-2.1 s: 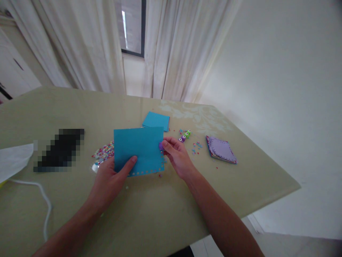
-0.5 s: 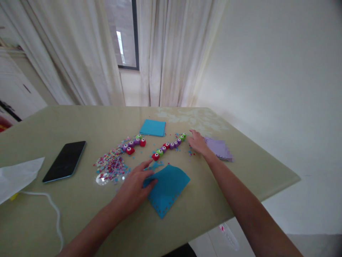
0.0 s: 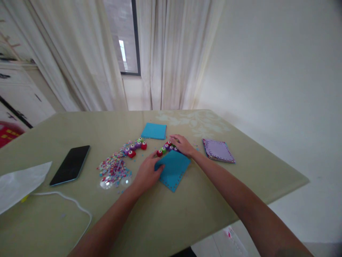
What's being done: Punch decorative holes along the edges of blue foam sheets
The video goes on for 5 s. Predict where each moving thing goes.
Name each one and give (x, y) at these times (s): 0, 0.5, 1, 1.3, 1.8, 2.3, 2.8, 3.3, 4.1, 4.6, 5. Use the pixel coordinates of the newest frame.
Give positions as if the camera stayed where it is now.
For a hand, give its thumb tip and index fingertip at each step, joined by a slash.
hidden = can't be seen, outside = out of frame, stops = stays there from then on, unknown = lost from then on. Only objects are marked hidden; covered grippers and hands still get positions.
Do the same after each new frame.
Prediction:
blue sheet with punched edges: (173, 168) (175, 178) (119, 146) (120, 146) (130, 152) (132, 157) (137, 160) (141, 162) (141, 162) (138, 160) (124, 152)
red craft punch: (144, 146) (144, 146) (144, 146) (149, 147) (161, 151) (159, 153) (161, 151) (159, 155) (158, 155) (162, 150) (189, 147)
left hand: (163, 165)/(164, 162) (164, 172)/(166, 170) (120, 151)/(119, 156) (119, 151)/(120, 158) (126, 156)/(121, 171) (129, 161)/(122, 179) (131, 163)/(123, 183) (135, 165)/(127, 182) (136, 165)/(128, 182) (134, 163)/(128, 180) (122, 157)/(119, 170)
right hand: (170, 139)/(169, 137) (162, 149)/(161, 139) (156, 152)/(154, 142) (148, 152)/(145, 146) (158, 156)/(157, 149) (159, 150)/(157, 148) (158, 154)/(160, 152) (157, 154)/(161, 159) (156, 156)/(157, 158) (158, 155)/(161, 150) (188, 147)/(186, 147)

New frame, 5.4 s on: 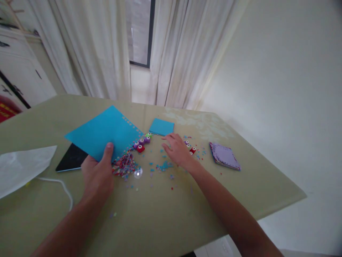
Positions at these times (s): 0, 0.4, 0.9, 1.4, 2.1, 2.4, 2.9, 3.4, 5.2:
blue sheet with punched edges: (106, 133) (121, 137) (150, 159) (151, 161) (152, 162) (155, 166) (155, 165) (155, 164) (143, 165)
red craft punch: (140, 148) (150, 155) (182, 147) (182, 150) (179, 151) (180, 149) (176, 153) (175, 153) (197, 148)
left hand: (114, 144)/(117, 151) (127, 146)/(123, 150) (151, 163)/(141, 173) (152, 166)/(141, 176) (151, 167)/(144, 176) (154, 169)/(144, 179) (155, 169)/(146, 178) (155, 169)/(144, 181) (140, 155)/(134, 165)
right hand: (163, 144)/(161, 140) (149, 160)/(148, 154) (179, 149)/(178, 144) (172, 156)/(177, 148) (171, 158)/(177, 149) (174, 154)/(177, 148) (174, 151)/(174, 153) (172, 151)/(172, 153) unknown

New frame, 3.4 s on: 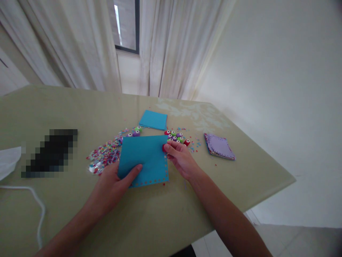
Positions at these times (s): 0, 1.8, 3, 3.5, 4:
blue sheet with punched edges: (144, 161) (130, 162) (132, 157) (133, 157) hidden
red craft punch: (165, 148) (191, 141) stops
purple craft punch: (136, 133) hidden (166, 144) (169, 140) (164, 145)
left hand: (144, 166)/(132, 179) (125, 152)/(121, 162) (131, 155)/(127, 163) (132, 156)/(125, 169) unknown

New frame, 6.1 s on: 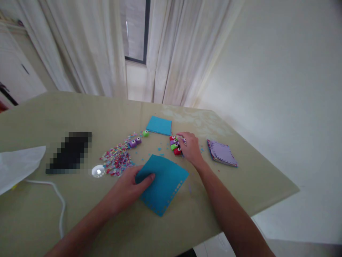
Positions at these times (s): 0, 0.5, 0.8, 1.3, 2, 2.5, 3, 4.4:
blue sheet with punched edges: (162, 183) (161, 179) (152, 165) (147, 164) (147, 164) (148, 165) (149, 166) (149, 167)
purple craft punch: (138, 141) (144, 145) (153, 145) (176, 146) (175, 148) (173, 151) stops
left hand: (156, 174)/(153, 182) (155, 170)/(152, 177) (150, 163)/(147, 166) (147, 162)/(142, 164) (147, 162)/(142, 165) (148, 163)/(143, 165) (148, 164)/(145, 168) (148, 164)/(144, 170)
right hand: (178, 139)/(175, 136) (145, 149)/(142, 144) (164, 152)/(165, 145) (169, 153)/(173, 145) (168, 155)/(171, 146) (166, 160)/(169, 149) (171, 150)/(170, 148) (169, 151)/(171, 149)

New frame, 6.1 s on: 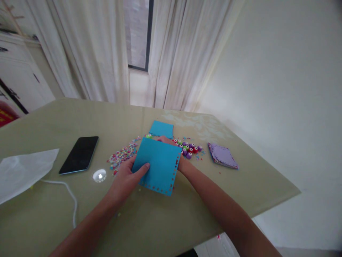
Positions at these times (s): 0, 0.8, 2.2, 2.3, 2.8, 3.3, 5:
blue sheet with punched edges: (157, 166) (157, 169) (159, 172) (159, 172) (159, 172) (158, 172) (148, 163)
left hand: (152, 162)/(149, 157) (154, 167)/(151, 164) (155, 170)/(151, 168) (156, 170)/(153, 168) (155, 170)/(153, 168) (155, 169)/(152, 168) (142, 156)/(138, 150)
right hand: (159, 148)/(160, 141) (182, 152)/(181, 152) (179, 154)/(178, 150) (179, 153)/(178, 150) (179, 154)/(179, 151) (179, 155)/(179, 152) (154, 139)/(150, 139)

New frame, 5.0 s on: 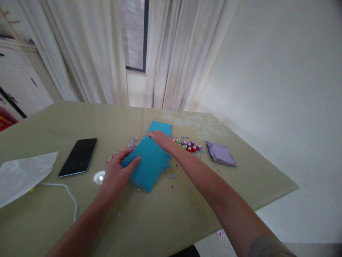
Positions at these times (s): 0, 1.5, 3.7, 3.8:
blue sheet with punched edges: (147, 163) (133, 150) hidden (138, 153)
green craft punch: hidden (170, 156) (160, 167) (160, 167)
left hand: (141, 156)/(137, 150) (148, 163)/(145, 169) unknown
right hand: (153, 139)/(149, 139) (164, 164)/(168, 153) (156, 170)/(157, 167) (156, 172)/(156, 167)

